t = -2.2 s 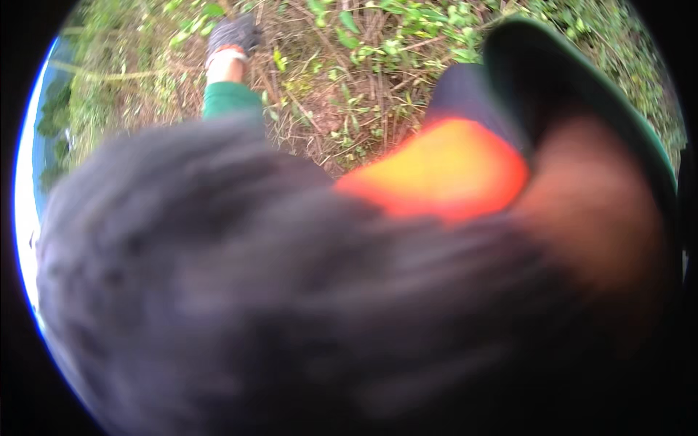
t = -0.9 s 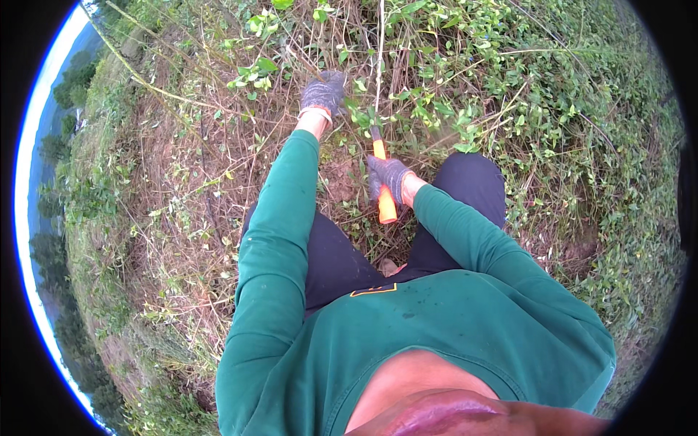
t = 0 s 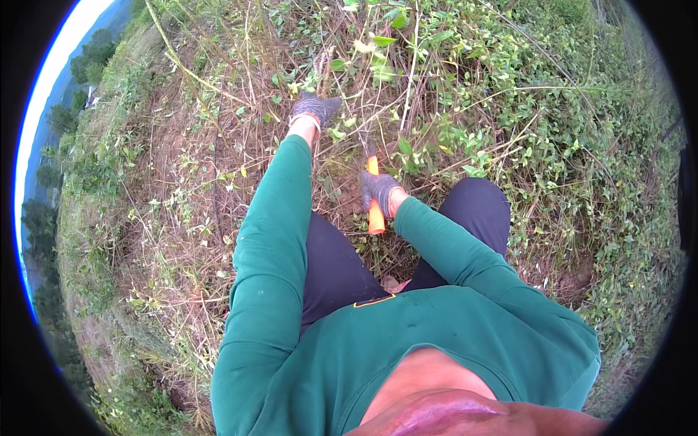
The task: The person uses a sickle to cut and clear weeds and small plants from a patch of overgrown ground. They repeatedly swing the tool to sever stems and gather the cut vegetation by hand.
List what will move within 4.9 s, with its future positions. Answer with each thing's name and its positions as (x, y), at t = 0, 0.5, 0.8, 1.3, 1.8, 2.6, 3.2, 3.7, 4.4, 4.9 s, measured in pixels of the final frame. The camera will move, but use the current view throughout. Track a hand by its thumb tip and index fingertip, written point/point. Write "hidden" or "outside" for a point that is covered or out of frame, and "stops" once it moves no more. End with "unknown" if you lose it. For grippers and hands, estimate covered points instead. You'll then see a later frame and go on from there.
orange-handled sickle: (372, 159) (398, 173) (361, 155) (374, 177) (346, 152) (347, 161) (362, 171) (364, 203) (386, 174) (431, 159)
bunch of long dry weed stems: (320, 85) (274, 95) (285, 95) (268, 96) (283, 98) (306, 103) (292, 109) (280, 87) (173, 328) hidden
left hand: (341, 100)/(318, 101) (293, 106)/(288, 111) (300, 114)/(299, 112) (283, 107)/(280, 112) (306, 116)/(282, 106) (325, 120)/(314, 122) (299, 112)/(295, 116) (293, 99)/(291, 100) (162, 319)/(150, 322) (285, 200)/(287, 177)
right hand: (360, 172)/(362, 183) (388, 191)/(390, 203) (349, 171)/(354, 182) (368, 198)/(373, 208) (340, 171)/(345, 182) (343, 176)/(349, 185) (356, 197)/(362, 208) (371, 218)/(378, 223) (387, 211)/(393, 209) (414, 197)/(417, 198)

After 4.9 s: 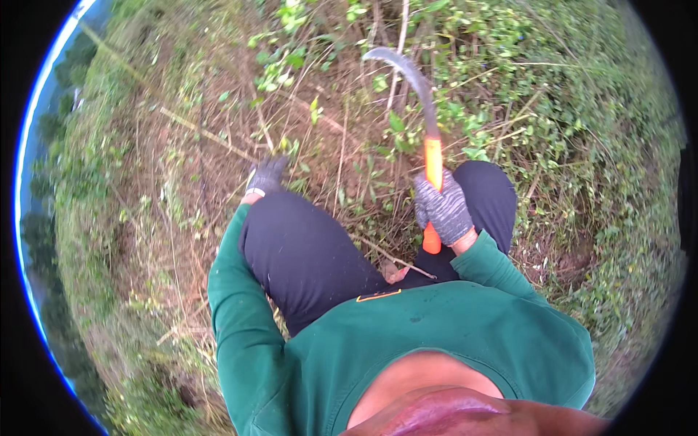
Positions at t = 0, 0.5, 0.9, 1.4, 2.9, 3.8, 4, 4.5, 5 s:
orange-handled sickle: (433, 140) (515, 124) (504, 100) (580, 169) (439, 193) (475, 181) (513, 202) (455, 205) (491, 148)
bunch of leafy green weeds: hidden hidden hidden (435, 135) (384, 156) (382, 142) (391, 162) (385, 156) (340, 135)
left hand: (278, 184)/(279, 160) (207, 303)/(201, 298) (201, 194)/(196, 179) (386, 119)/(383, 102) (384, 129)/(386, 138) (381, 111)/(382, 122) (382, 114)/(385, 121) (378, 103)/(380, 110) (334, 94)/(334, 100)
right hand: (415, 181)/(418, 181) (488, 153)/(486, 156) (481, 101)/(479, 110) (560, 180)/(556, 186) (485, 216)/(481, 216) (486, 203)/(483, 202) (511, 222)/(506, 219) (480, 205)/(477, 203) (497, 165)/(494, 161)

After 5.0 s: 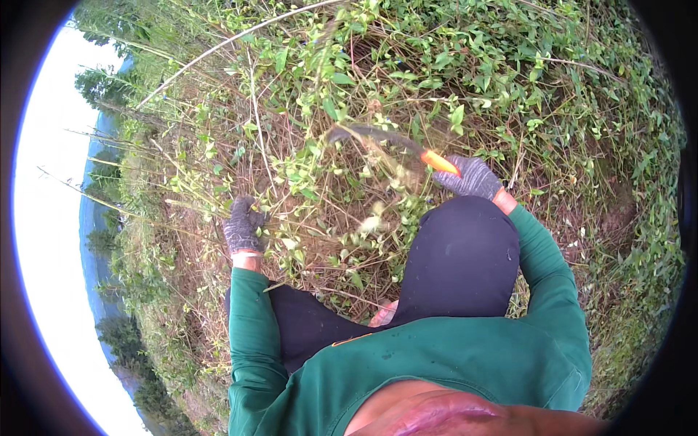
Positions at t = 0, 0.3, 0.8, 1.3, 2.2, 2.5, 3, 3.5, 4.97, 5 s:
orange-handled sickle: (425, 156) (435, 48) (504, 245) (433, 158) (501, 157) (383, 111) (525, 273) (488, 148) (398, 163) (391, 156)
bunch of leafy green weeds: (273, 223) (302, 209) (287, 218) (303, 219) (342, 135) (376, 172) (402, 199) (178, 266) hidden hidden
left hand: (250, 196)/(256, 198) (312, 222)/(309, 216) (289, 218)/(286, 214) (313, 210)/(309, 207) (349, 161)/(336, 154) (373, 199)/(365, 184) (390, 229)/(384, 216) (149, 296)/(146, 296) (261, 170)/(272, 178) (248, 172)/(259, 180)
right hand: (437, 174)/(442, 166) (433, 82)/(442, 86) (490, 246)/(493, 250) (443, 173)/(443, 178) (483, 186)/(484, 189) (407, 137)/(418, 126) (508, 258)/(516, 249) (483, 170)/(485, 172) (418, 181)/(425, 179) (413, 166)/(420, 168)

